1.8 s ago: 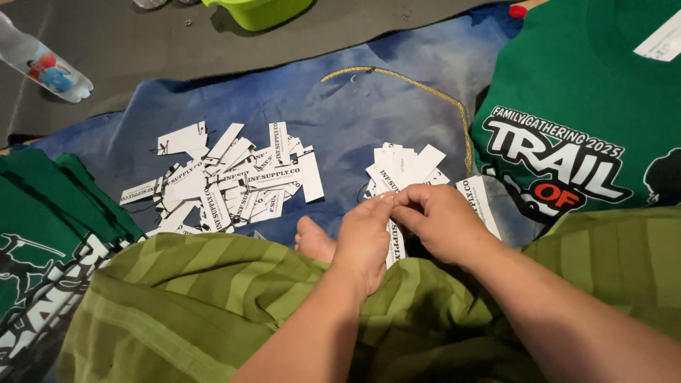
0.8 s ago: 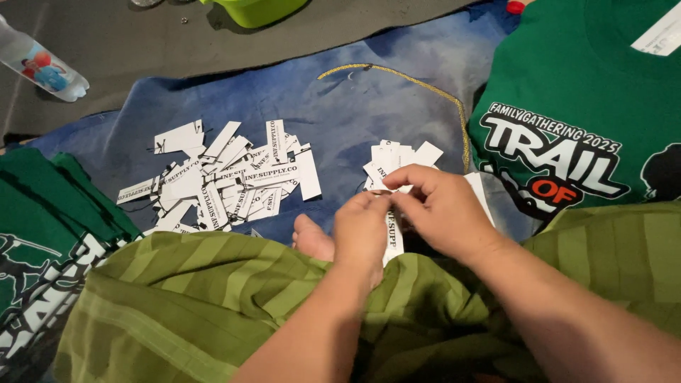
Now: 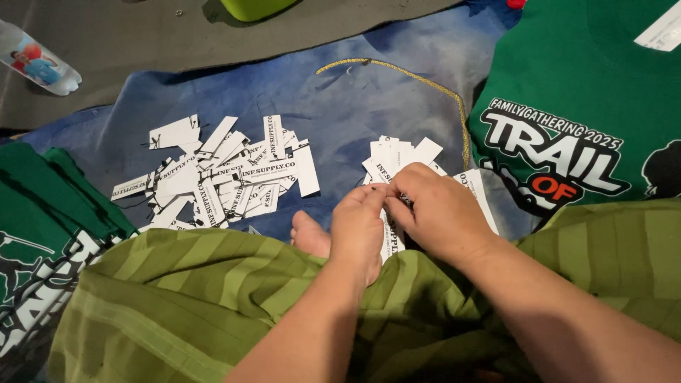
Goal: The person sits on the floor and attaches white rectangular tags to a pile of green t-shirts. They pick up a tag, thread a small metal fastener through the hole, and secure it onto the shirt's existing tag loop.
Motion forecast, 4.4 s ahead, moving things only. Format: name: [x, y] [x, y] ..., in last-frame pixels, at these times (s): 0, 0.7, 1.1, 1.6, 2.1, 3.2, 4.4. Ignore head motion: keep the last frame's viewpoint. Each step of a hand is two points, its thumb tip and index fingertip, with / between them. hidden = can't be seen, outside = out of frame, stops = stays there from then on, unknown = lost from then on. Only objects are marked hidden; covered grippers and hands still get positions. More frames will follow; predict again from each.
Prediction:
white rectangular hang tag: [390, 231] [397, 226] [339, 171] [290, 149] stops
bunch of white hang tags: [399, 160] [399, 160] [399, 160] [396, 176] [401, 176] [414, 164] [414, 164]
left hand: [382, 187]/[388, 184] [392, 195]/[391, 191] [352, 183]/[315, 166] [396, 237]/[396, 233] [403, 239]/[383, 226] [378, 218]/[365, 176] [377, 211]/[369, 202]
right hand: [392, 200]/[398, 204] [412, 190]/[408, 197] [456, 166]/[450, 157] [423, 215]/[416, 188] [430, 198]/[429, 167] [393, 203]/[390, 204] [396, 223]/[393, 205]

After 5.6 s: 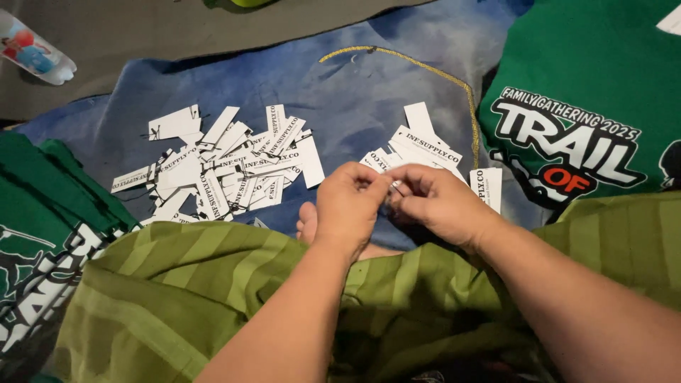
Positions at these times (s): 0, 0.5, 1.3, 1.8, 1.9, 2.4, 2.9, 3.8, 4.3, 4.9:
white rectangular hang tag: hidden hidden hidden [356, 127] [378, 126] [370, 169] [387, 175] [406, 175] [409, 215] [409, 215]
white rectangular hang tag: hidden hidden hidden hidden hidden [460, 154] [437, 188] hidden hidden hidden
bunch of white hang tags: [415, 152] [415, 152] [428, 142] [394, 151] [407, 151] [406, 143] stops
thin black string fastener: [392, 185] [403, 162] [433, 161] [452, 161] [455, 161] hidden hidden hidden hidden hidden
left hand: [385, 183]/[382, 184] [358, 182]/[360, 182] [427, 175]/[380, 168] [382, 150]/[373, 147] [405, 145]/[396, 140] [360, 161]/[357, 153] [366, 161]/[360, 155] [414, 186]/[409, 160] [409, 185]/[414, 179] [399, 186]/[420, 177]
right hand: [401, 207]/[380, 181] [443, 146]/[437, 148] [435, 198]/[442, 183] [479, 165]/[465, 154] [474, 164]/[460, 155] [477, 153]/[469, 155] [437, 156]/[432, 157] [429, 172]/[431, 170] [420, 179]/[428, 187] [427, 181]/[432, 191]

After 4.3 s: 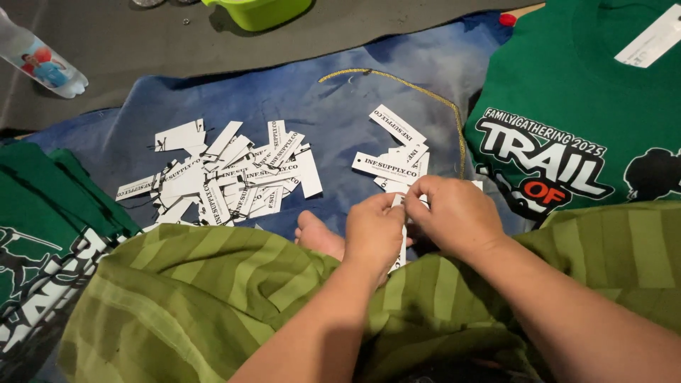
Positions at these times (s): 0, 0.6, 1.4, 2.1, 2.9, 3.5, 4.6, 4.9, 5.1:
white rectangular hang tag: [399, 232] [399, 231] [399, 233] [405, 219] [401, 242] [377, 221] [400, 232] [409, 216] [386, 223]
thin black string fastener: hidden hidden hidden hidden hidden hidden [394, 198] [407, 184] [396, 189]
left hand: [400, 204]/[404, 198] [390, 204]/[410, 197] [400, 204]/[405, 199] [398, 206]/[403, 201] [412, 197]/[397, 203] [367, 189]/[370, 177] [385, 190]/[386, 189] [404, 197]/[398, 185] [392, 193]/[393, 189]
right hand: [409, 198]/[417, 207] [416, 200]/[421, 210] [413, 206]/[416, 218] [416, 203]/[417, 210] [405, 205]/[407, 211] [453, 197]/[453, 202] [404, 200]/[404, 203] [421, 183]/[418, 184] [405, 190]/[400, 198]

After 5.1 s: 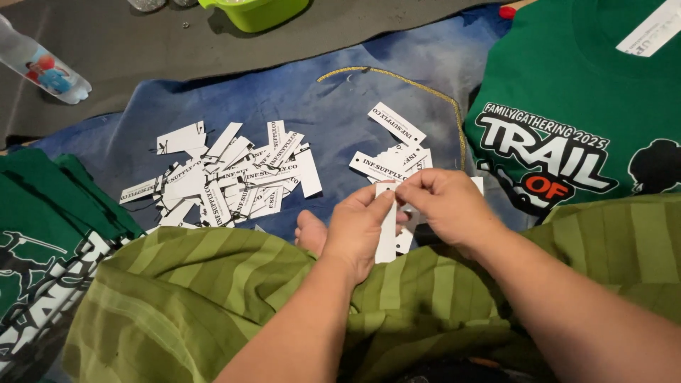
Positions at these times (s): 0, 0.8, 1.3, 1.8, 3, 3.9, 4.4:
white rectangular hang tag: [386, 223] [390, 231] [384, 227] [397, 222] [402, 225] [399, 223] [390, 224]
left hand: [391, 193]/[392, 189] [400, 190]/[406, 197] [378, 187]/[390, 195] [381, 187]/[383, 187] [385, 192]/[390, 192] [394, 193]/[391, 191] [387, 189]/[398, 197]
right hand: [404, 189]/[400, 198] [401, 198]/[393, 202] [394, 209]/[399, 222] [415, 188]/[408, 194] [403, 200]/[400, 206] [410, 195]/[408, 203] [405, 202]/[403, 209]

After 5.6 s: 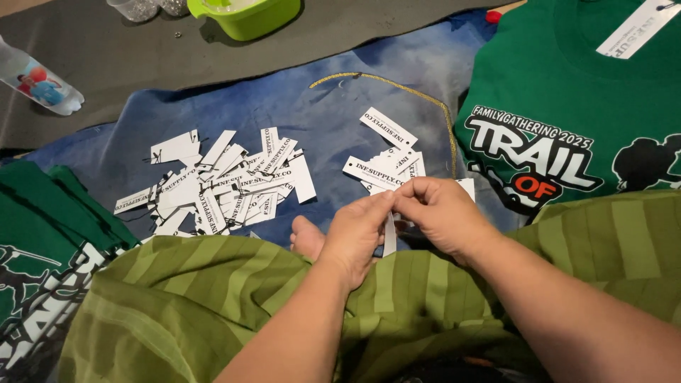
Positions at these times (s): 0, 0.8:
left hand: [395, 191]/[398, 198] [375, 193]/[382, 193]

